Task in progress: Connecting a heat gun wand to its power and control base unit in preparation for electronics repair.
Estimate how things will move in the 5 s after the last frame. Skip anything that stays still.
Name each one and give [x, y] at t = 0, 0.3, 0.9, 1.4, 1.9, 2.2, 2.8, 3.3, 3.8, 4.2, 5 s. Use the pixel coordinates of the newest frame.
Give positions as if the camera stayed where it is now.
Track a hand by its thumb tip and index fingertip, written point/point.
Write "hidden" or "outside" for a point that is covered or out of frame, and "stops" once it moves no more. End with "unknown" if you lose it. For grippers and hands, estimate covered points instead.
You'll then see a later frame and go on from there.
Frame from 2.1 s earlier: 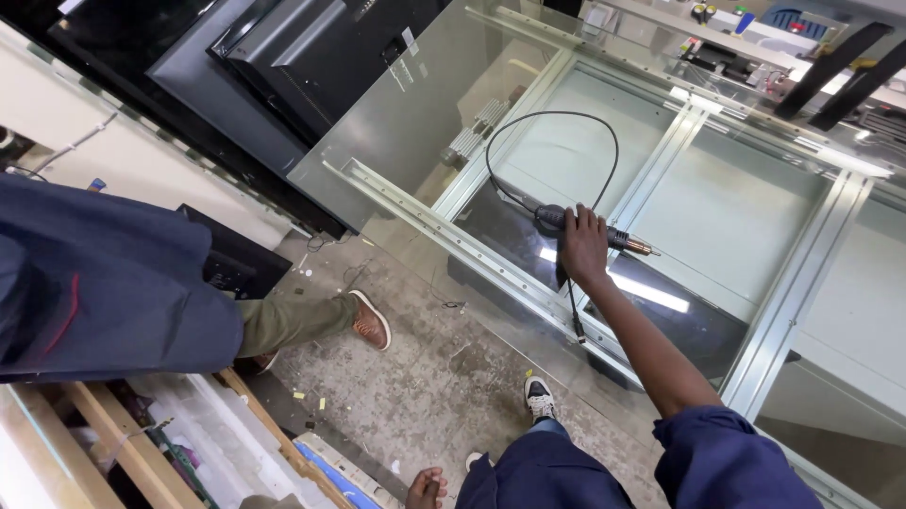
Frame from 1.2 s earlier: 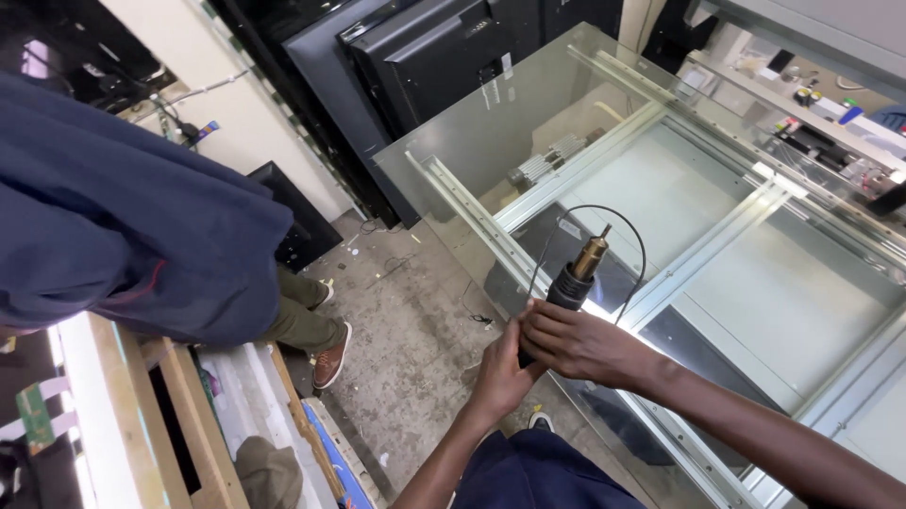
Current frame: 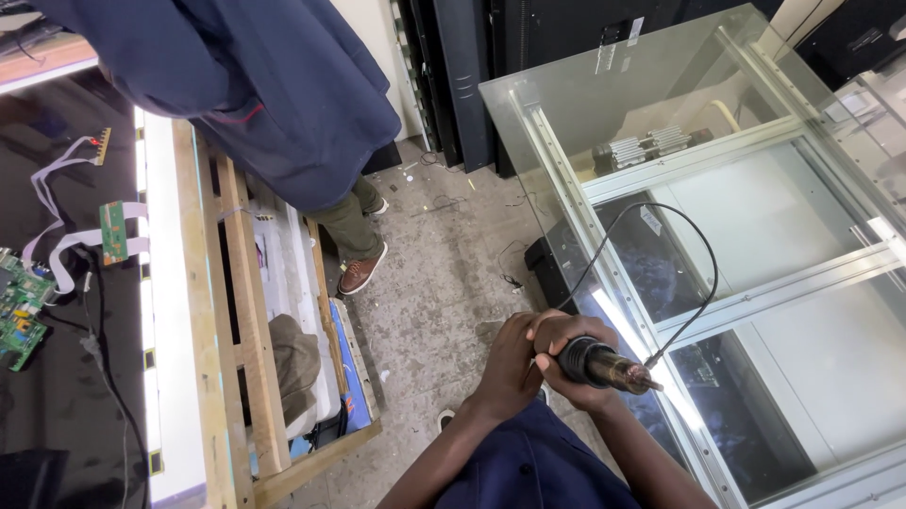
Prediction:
black heat gun wand with metal nozzle and cord: [585, 361] [587, 375] [588, 380] [583, 381] [580, 378] [577, 372] [559, 379] [559, 383] [557, 383] stops
left hand: [550, 351]/[559, 324] [556, 347]/[554, 337] [562, 351]/[558, 337] [563, 363]/[560, 336] [563, 358]/[559, 336] [559, 354]/[560, 334] [527, 391]/[527, 384] [537, 395]/[535, 391] [537, 398]/[536, 390] [535, 395]/[533, 395] [520, 378]/[519, 393]
right hand: [536, 354]/[553, 355] [534, 366]/[555, 372] [539, 372]/[555, 377] [534, 371]/[549, 378] [533, 369]/[549, 376] [529, 359]/[545, 369] [522, 383]/[533, 377] [519, 389]/[532, 382] [519, 391]/[530, 382] [518, 388]/[530, 381] [513, 385]/[525, 380]

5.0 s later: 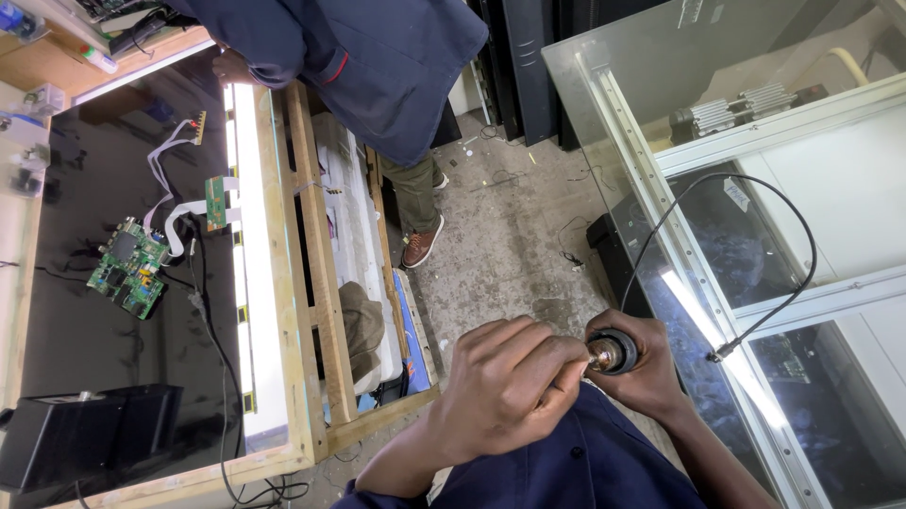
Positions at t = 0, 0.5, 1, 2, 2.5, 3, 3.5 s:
black heat gun wand with metal nozzle and cord: [612, 352] [612, 353] [612, 353] [611, 347] [599, 330] [592, 327] [579, 322]
left hand: [577, 345]/[574, 360] [575, 354]/[574, 354] [583, 353]/[581, 355] [509, 341]/[502, 364] [523, 380]/[511, 398] [518, 374]/[518, 385] [516, 341]/[523, 293]
right hand: [570, 355]/[583, 351] [570, 354]/[586, 353] [568, 359]/[584, 353] [572, 349]/[584, 351] [568, 341]/[577, 335] [563, 341]/[564, 324] [557, 344]/[566, 320]

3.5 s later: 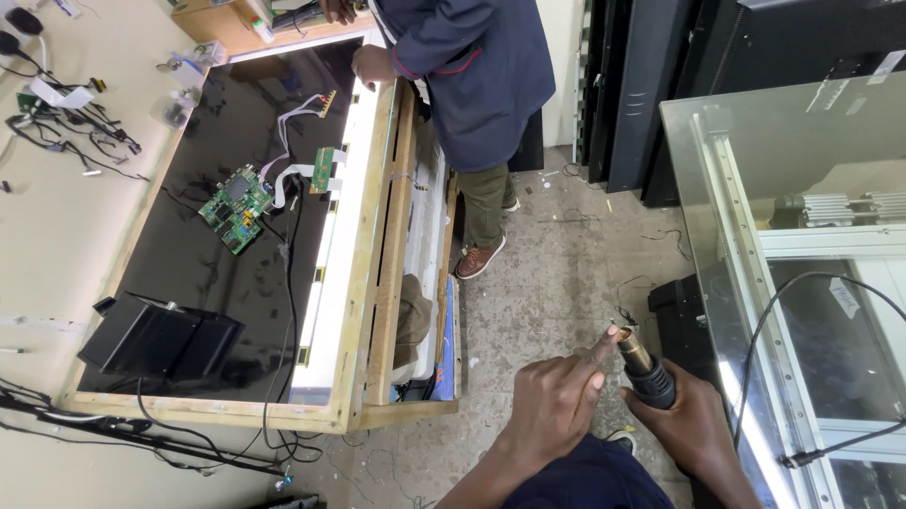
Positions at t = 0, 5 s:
left hand: [598, 376]/[614, 331] [568, 377]/[564, 404]

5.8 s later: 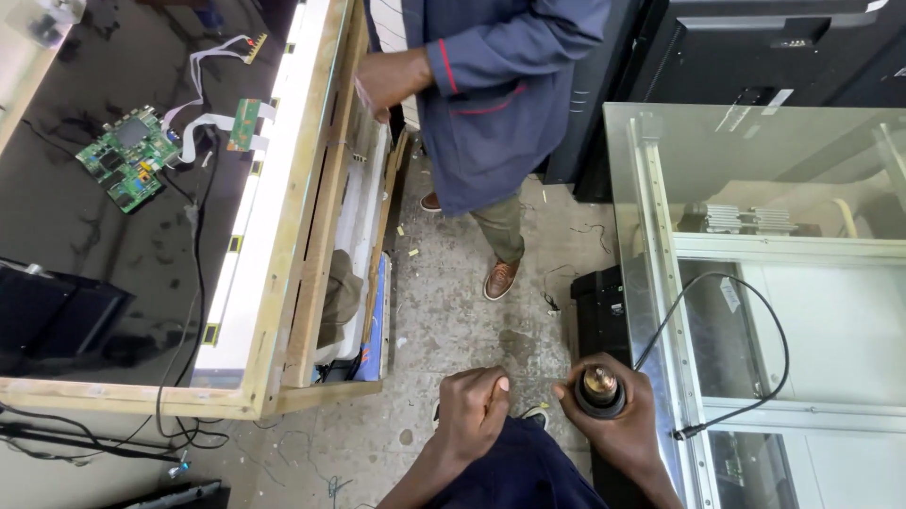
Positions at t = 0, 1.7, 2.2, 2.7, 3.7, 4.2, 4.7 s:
black heat gun wand with metal nozzle and cord: [600, 393] [553, 385] [538, 376] [536, 355] [537, 345] [549, 345] [547, 342]
left hand: [505, 377]/[499, 403] [553, 379]/[560, 341] unknown
right hand: [552, 389]/[570, 386] [511, 393]/[531, 355] [499, 387]/[514, 332] [560, 346]/[551, 319] [566, 376]/[568, 333] [562, 384]/[575, 337] [563, 385]/[575, 339]

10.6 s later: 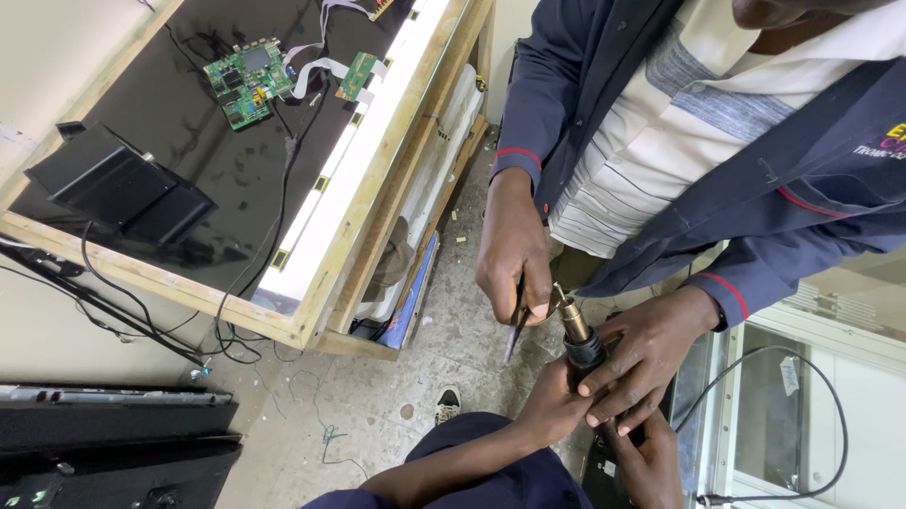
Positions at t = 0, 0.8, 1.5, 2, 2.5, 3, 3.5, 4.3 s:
black heat gun wand with metal nozzle and cord: [587, 359] [586, 360] [589, 360] [621, 400] [631, 405] [535, 318] [443, 313] [251, 435]
left hand: [611, 383]/[610, 380] [616, 381]/[611, 369] [615, 387]/[605, 377] [627, 414]/[629, 373] [646, 423]/[644, 385] [553, 322]/[549, 310] [439, 311]/[445, 301] [228, 432]/[256, 406]
right hand: [608, 414]/[612, 401] [607, 413]/[609, 404] [606, 416]/[610, 409] [613, 416]/[618, 364] [629, 425]/[642, 377] [701, 506]/[706, 464] [719, 446]/[707, 428] [543, 370]/[514, 346]

